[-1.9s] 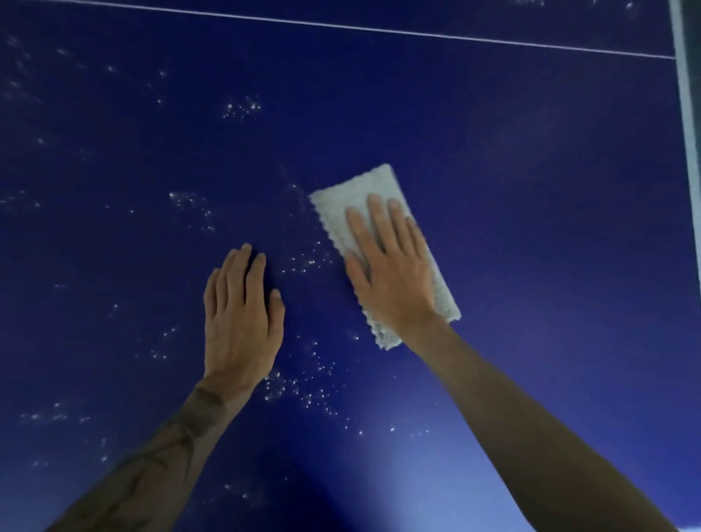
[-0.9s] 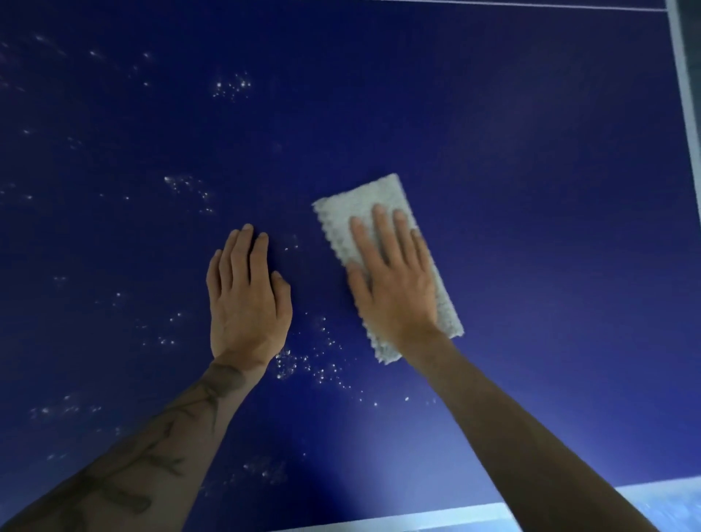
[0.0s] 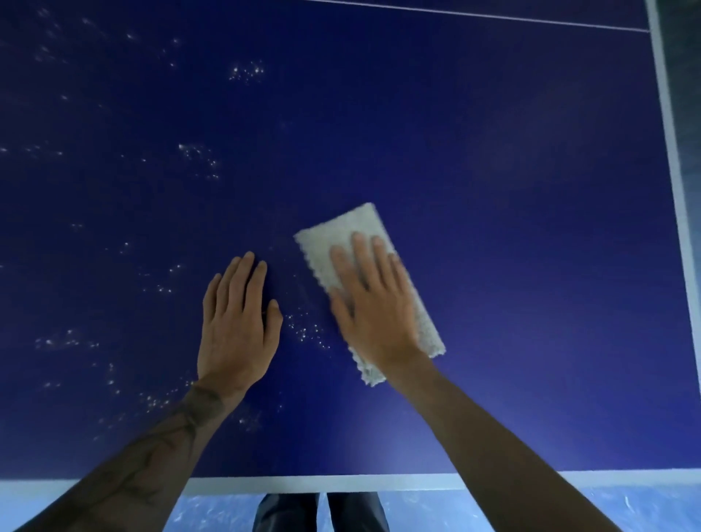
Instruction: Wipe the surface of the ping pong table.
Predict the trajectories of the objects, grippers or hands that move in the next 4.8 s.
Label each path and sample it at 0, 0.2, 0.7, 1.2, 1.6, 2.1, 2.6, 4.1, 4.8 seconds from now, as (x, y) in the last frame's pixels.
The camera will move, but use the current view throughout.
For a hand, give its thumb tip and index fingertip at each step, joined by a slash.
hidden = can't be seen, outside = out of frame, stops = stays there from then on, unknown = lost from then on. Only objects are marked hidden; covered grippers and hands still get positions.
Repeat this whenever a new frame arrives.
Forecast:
folded light gray cloth: (370, 293) (398, 259) (380, 263) (391, 276) (414, 312) (422, 348) (415, 375) (381, 398) (220, 387)
left hand: (269, 300)/(255, 264) (267, 299)/(255, 265) (264, 299)/(253, 264) (263, 300)/(253, 265) (263, 300)/(253, 265) (250, 336)/(243, 297) (238, 377)/(232, 336) (239, 374)/(234, 336) (108, 336)/(106, 297)
right hand: (341, 287)/(345, 243) (371, 244)/(391, 205) (349, 250)/(370, 210) (359, 260)/(381, 221) (383, 298)/(399, 258) (392, 332)/(411, 291) (386, 356)/(405, 314) (351, 382)/(375, 340) (188, 367)/(220, 325)

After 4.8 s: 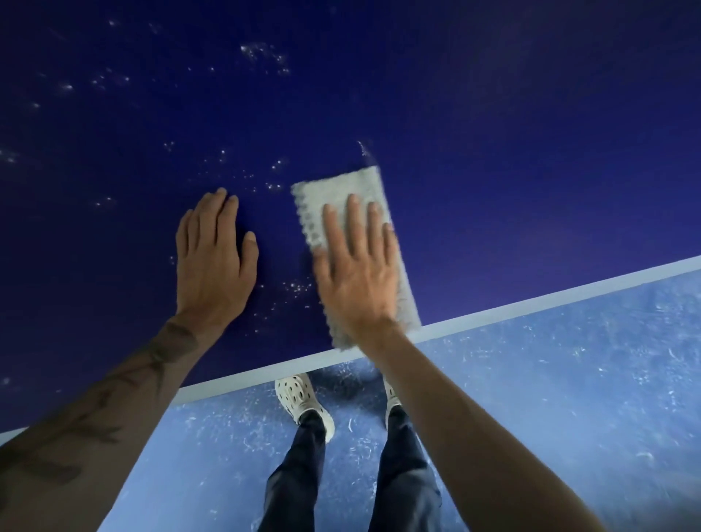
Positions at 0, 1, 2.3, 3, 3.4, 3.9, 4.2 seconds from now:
folded light gray cloth: (356, 257) (322, 246) (356, 151) (302, 144) (324, 81) (308, 61) (355, 47)
left hand: (242, 231)/(225, 200) (233, 234)/(220, 203) (220, 169)/(207, 146) (216, 138)/(201, 109) (218, 137)/(202, 110) (211, 118)/(194, 91) (208, 84)/(187, 55)
right hand: (323, 243)/(340, 199) (288, 232)/(305, 191) (326, 135)/(343, 96) (269, 142)/(273, 95) (289, 67)/(307, 26) (274, 48)/(287, 8) (322, 36)/outside

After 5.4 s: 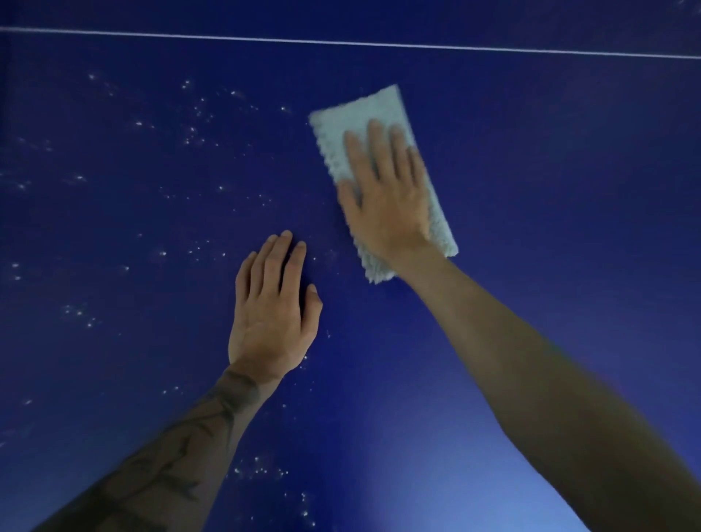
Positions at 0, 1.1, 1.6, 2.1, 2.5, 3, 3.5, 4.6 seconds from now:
folded light gray cloth: (383, 184) (367, 178) (361, 185) (333, 180) (280, 172) (278, 193) (299, 215) (353, 252)
left hand: (303, 281)/(291, 243) (303, 281)/(291, 243) (303, 280)/(291, 244) (214, 275)/(203, 236) stops
right hand: (348, 177)/(360, 128) (331, 177)/(337, 129) (324, 181)/(332, 134) (295, 170)/(312, 123) (240, 170)/(249, 121) (240, 193)/(244, 144) (262, 215)/(267, 166) (320, 237)/(342, 193)

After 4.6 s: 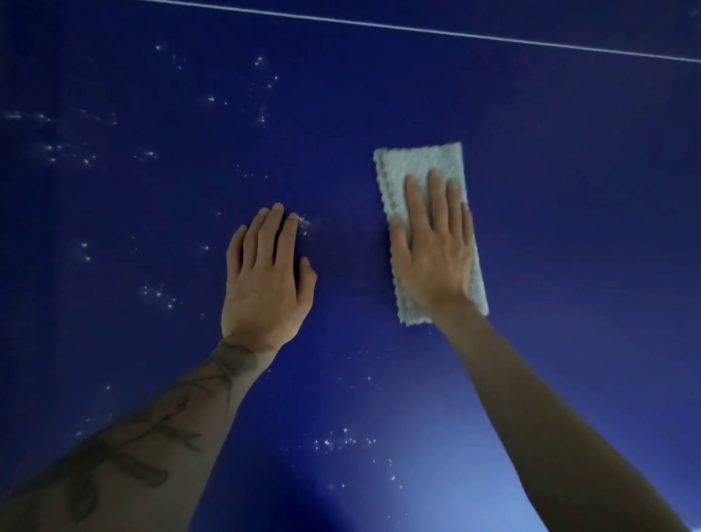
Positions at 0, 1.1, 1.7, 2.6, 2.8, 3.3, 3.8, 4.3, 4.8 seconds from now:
folded light gray cloth: (430, 233) (407, 264) (372, 316) (444, 375) (394, 427) (365, 448) (354, 473) (384, 489) (392, 514)
left hand: (298, 255)/(282, 215) (273, 371)/(259, 330) (271, 373)/(256, 331) (274, 458)/(260, 412) (273, 461)/(260, 415) (274, 463)/(261, 417) (270, 463)/(259, 417) (271, 465)/(262, 419) (260, 494)/(254, 451)
right hand: (400, 218)/(419, 177) (373, 250)/(398, 206) (340, 306)/(358, 256) (413, 360)/(434, 313) (359, 426)/(362, 375) (328, 447)/(333, 394) (319, 467)/(327, 418) (349, 483)/(358, 430) (354, 514)/(365, 454)

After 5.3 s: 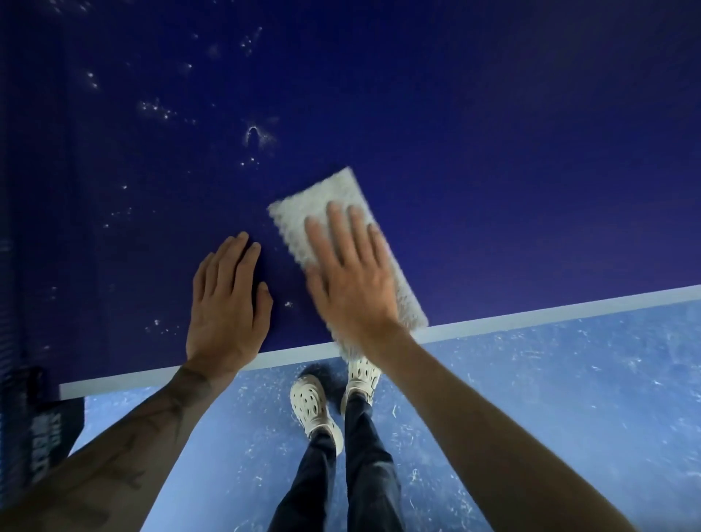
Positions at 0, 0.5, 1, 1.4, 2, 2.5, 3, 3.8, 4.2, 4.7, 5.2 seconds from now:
folded light gray cloth: (349, 264) (328, 264) (258, 260) (266, 251) (220, 251) (225, 224) (223, 185) (289, 80) (280, 91) (255, 69) (267, 47)
left hand: (257, 281)/(248, 245) (252, 280)/(241, 239) (140, 254)/(128, 219) (133, 253)/(126, 216) (132, 255)/(125, 217) (133, 255)/(126, 216) (136, 226)/(129, 193) (149, 126)/(133, 94) (150, 127)/(134, 96) (151, 129)/(134, 95) (141, 115)/(129, 87)
right hand: (313, 259)/(320, 212) (294, 255)/(303, 210) (224, 247)/(244, 202) (234, 230)/(263, 192) (188, 235)/(212, 192) (191, 210)/(212, 167) (188, 174)/(201, 129) (258, 64)/(277, 24) (249, 84)/(258, 42) (223, 63)/(230, 20) (234, 41)/outside

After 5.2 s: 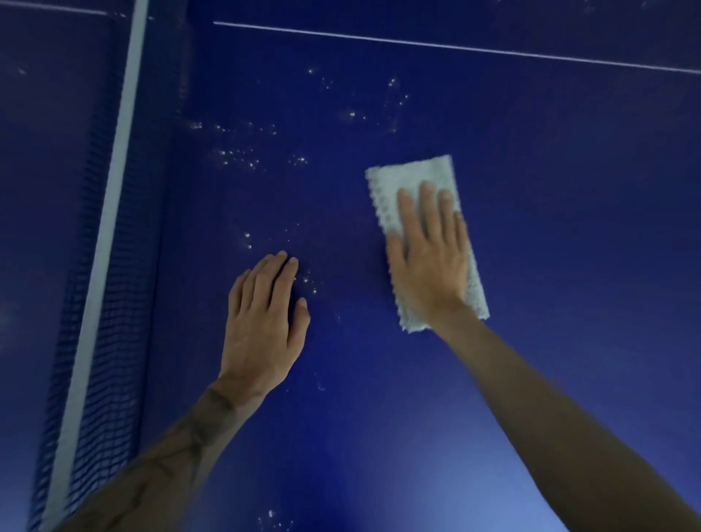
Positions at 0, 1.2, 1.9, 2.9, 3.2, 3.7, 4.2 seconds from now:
folded light gray cloth: (427, 243) (392, 110) (332, 166) (334, 207) (365, 183) (354, 205) (362, 216)
left hand: (294, 294)/(284, 259) (282, 263)/(265, 226) (281, 264)/(265, 226) (279, 261)/(264, 225) (274, 265)/(260, 229) (234, 324)/(216, 288) (233, 324)/(217, 287)
right hand: (396, 232)/(409, 189) (361, 93)/(383, 57) (297, 163)/(301, 119) (300, 204)/(303, 160) (329, 169)/(353, 127) (318, 188)/(343, 148) (330, 200)/(355, 159)

